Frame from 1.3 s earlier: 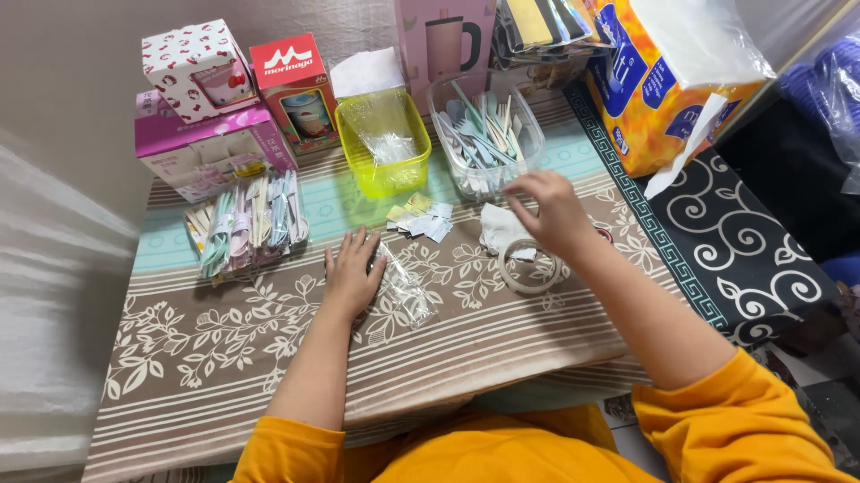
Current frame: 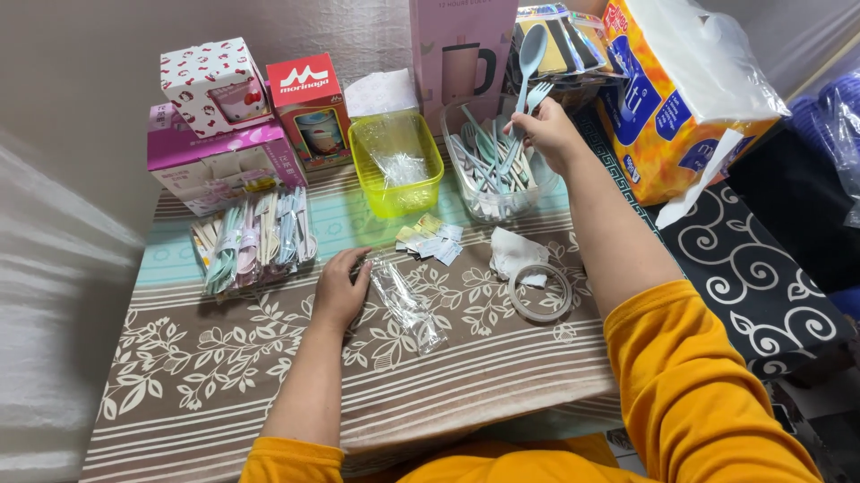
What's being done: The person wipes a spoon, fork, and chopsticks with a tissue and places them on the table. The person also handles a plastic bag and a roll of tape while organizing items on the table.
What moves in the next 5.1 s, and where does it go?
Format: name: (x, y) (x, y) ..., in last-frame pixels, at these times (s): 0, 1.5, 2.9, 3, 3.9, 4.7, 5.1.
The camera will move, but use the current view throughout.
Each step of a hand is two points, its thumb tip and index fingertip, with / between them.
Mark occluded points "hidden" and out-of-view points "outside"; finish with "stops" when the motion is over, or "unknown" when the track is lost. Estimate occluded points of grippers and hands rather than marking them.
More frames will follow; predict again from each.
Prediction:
light blue plastic spoon: (525, 83) (484, 129) (503, 273) (506, 275) (488, 284) (455, 315) (455, 315)
light blue plastic fork: (528, 114) hidden (486, 263) (486, 265) (491, 284) (478, 305) (478, 305)
pair of light blue chopsticks: hidden hidden (475, 269) (476, 271) (488, 291) (463, 305) (463, 305)
crumpled white tissue: (517, 255) (517, 255) (517, 255) (517, 255) (517, 255) (510, 244) (450, 282)
left hand: (370, 264)/(371, 250) (371, 265)/(371, 253) (378, 265)/(374, 251) (378, 265)/(373, 251) (406, 310)/(395, 263) (411, 292)/(400, 266) (421, 298)/(415, 284)
right hand: (510, 118)/(512, 112) (495, 148)/(499, 149) (464, 235)/(463, 257) (468, 242)/(467, 265) (464, 263)/(466, 258) (523, 244)/(531, 239) (464, 287)/(462, 284)

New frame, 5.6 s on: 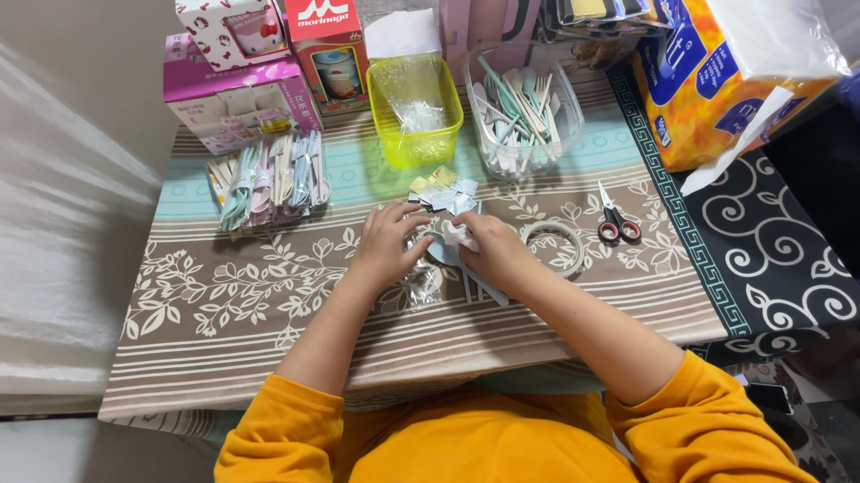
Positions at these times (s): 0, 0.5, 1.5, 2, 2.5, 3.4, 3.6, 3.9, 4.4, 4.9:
light blue plastic spoon: (466, 270) (479, 240) (423, 120) (437, 122) (445, 109) (433, 109) (451, 111) (453, 114) (470, 81) (488, 77)
crumpled white tissue: (458, 236) (451, 196) (420, 71) (440, 74) (466, 93) (449, 97) (476, 88) (470, 108) (481, 82) (484, 94)
left hand: (433, 240)/(432, 224) (455, 171)/(448, 133) (427, 144)/(419, 105) (434, 151)/(453, 146) (422, 125)/(405, 63) (418, 115)/(442, 96) (434, 124)/(459, 105) (435, 125)/(461, 110) (445, 133)/(466, 133) (467, 143)/(473, 169)
right hand: (467, 247)/(454, 223) (448, 222)/(463, 212) (426, 134)/(415, 108) (443, 114)/(441, 92) (479, 105)/(471, 93) (436, 125)/(435, 126) (468, 105)/(469, 99) (466, 105)/(462, 82) (468, 85)/(468, 89) (486, 97)/(451, 122)

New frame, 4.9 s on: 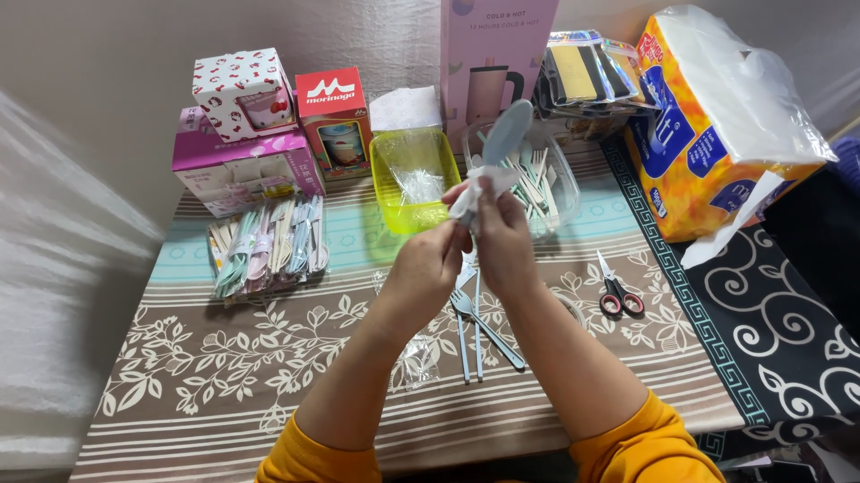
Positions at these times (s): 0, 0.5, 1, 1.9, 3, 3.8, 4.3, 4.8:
light blue plastic spoon: (485, 174) (404, 203) (396, 191) (444, 224) (477, 203) (401, 216) (377, 224) (406, 227)
crumpled white tissue: (481, 192) (417, 237) (516, 173) (491, 176) (522, 191) (413, 243) (488, 170) (529, 192)
left hand: (465, 230)/(472, 252) (409, 194)/(436, 194) (402, 195)/(397, 194) (448, 233)/(442, 226) (458, 222)/(470, 219) (416, 207)/(406, 197) (378, 206)/(372, 210) (392, 227)/(390, 203)
right hand: (484, 185)/(450, 207) (416, 231)/(406, 263) (525, 173)/(507, 147) (506, 172)/(487, 153) (505, 186)/(497, 189) (401, 246)/(408, 272) (500, 175)/(493, 186) (534, 190)/(531, 181)

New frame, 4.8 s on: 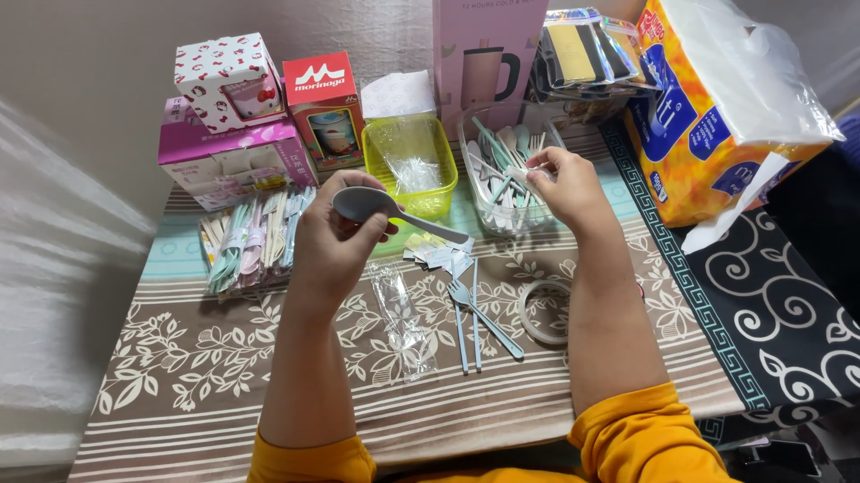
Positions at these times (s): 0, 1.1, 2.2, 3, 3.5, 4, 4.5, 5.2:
light blue plastic spoon: (399, 216) (479, 172) (565, 160) (548, 182) (471, 220) (449, 237) (435, 252) (442, 300)
crumpled white tissue: (527, 177) (511, 284) stops
clear plastic sleeve bag: (402, 322) (401, 324) (429, 253) (427, 267) (433, 265) (423, 265) (423, 268) (433, 313)
left hand: (384, 216)/(382, 191) (395, 285)/(367, 269) (440, 217)/(432, 220) (448, 234)/(444, 232) (458, 223)/(462, 212) (447, 216)/(449, 207) (452, 221)/(454, 207) (442, 300)/(448, 287)
right hand: (531, 175)/(529, 165) (508, 188)/(498, 178) (647, 164)/(611, 151) (606, 173)/(572, 170) (478, 190)/(485, 145) (475, 191)/(478, 171) (464, 221)/(468, 213) (489, 258)/(485, 249)

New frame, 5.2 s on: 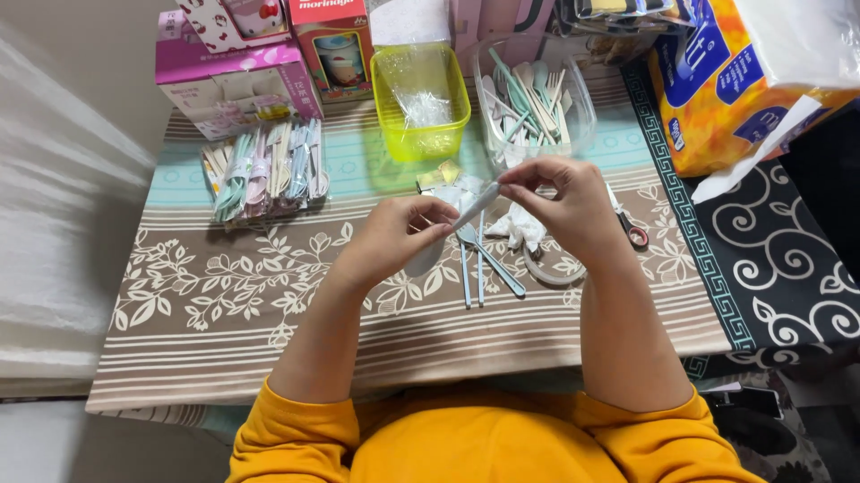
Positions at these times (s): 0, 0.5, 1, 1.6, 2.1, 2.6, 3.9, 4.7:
light blue plastic spoon: (453, 227) (433, 281) (384, 264) (379, 269) stops
light blue plastic fork: (490, 260) (490, 260) (490, 260) (498, 227) (469, 265) (481, 283) (485, 268) (509, 236)
crumpled white tissue: (517, 225) (517, 225) (516, 220) (526, 254) (514, 244) (499, 237) (501, 242) (494, 267)
clear plastic sleeve bag: (443, 237) (433, 281) (389, 260) (383, 265) stops
left hand: (451, 230)/(458, 218) (429, 284)/(438, 272) (413, 257)/(407, 225) (477, 271)/(463, 241) (476, 253)/(484, 260) (485, 274)/(487, 295) (486, 271)/(491, 286) (494, 285)/(483, 264)
right hand: (502, 187)/(498, 177) (486, 267)/(479, 256) (523, 248)/(518, 231) (519, 262)/(512, 243) (539, 259)/(534, 235) (496, 259)/(486, 256) (503, 258)/(502, 246) (512, 248)/(495, 259)

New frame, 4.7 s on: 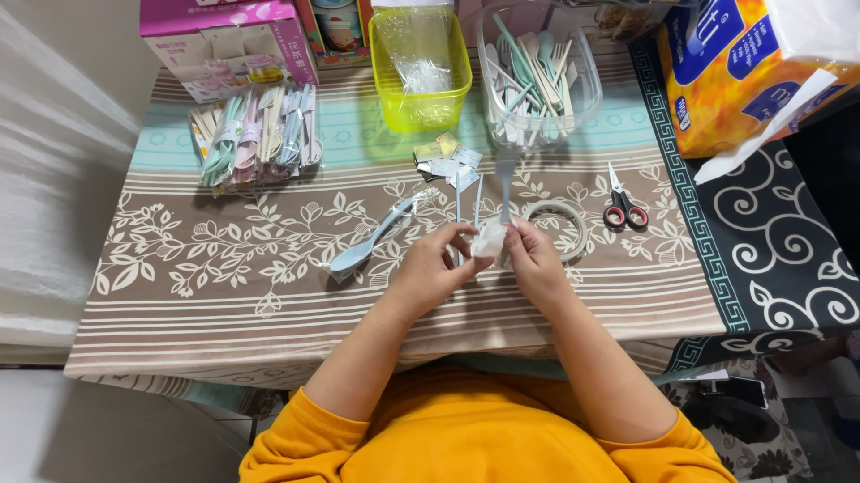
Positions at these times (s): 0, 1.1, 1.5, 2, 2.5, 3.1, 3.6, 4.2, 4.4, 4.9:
light blue plastic fork: (507, 211) (506, 237) (511, 222) (488, 227) (462, 237) (462, 247) (465, 241) (490, 244) (493, 244) (474, 220)
crumpled white tissue: (489, 241) (532, 221) (517, 233) (482, 266) (483, 238) (482, 263) (484, 242) (483, 223) (510, 218) (546, 185)
left hand: (489, 259)/(478, 238) (476, 261)/(480, 250) (478, 252)/(478, 245) (477, 239)/(476, 226) (469, 238)/(466, 230) (475, 250)/(474, 245) (477, 246)/(476, 238) (487, 257)/(485, 252) (487, 251)/(488, 249) (465, 231)/(468, 226)
right hand: (509, 222)/(491, 233) (535, 211)/(537, 215) (516, 222)/(519, 222) (473, 249)/(477, 253) (503, 236)/(480, 234) (474, 269)/(471, 267) (482, 250)/(480, 252) (485, 232)/(487, 237) (514, 224)/(514, 225) (533, 211)/(554, 178)

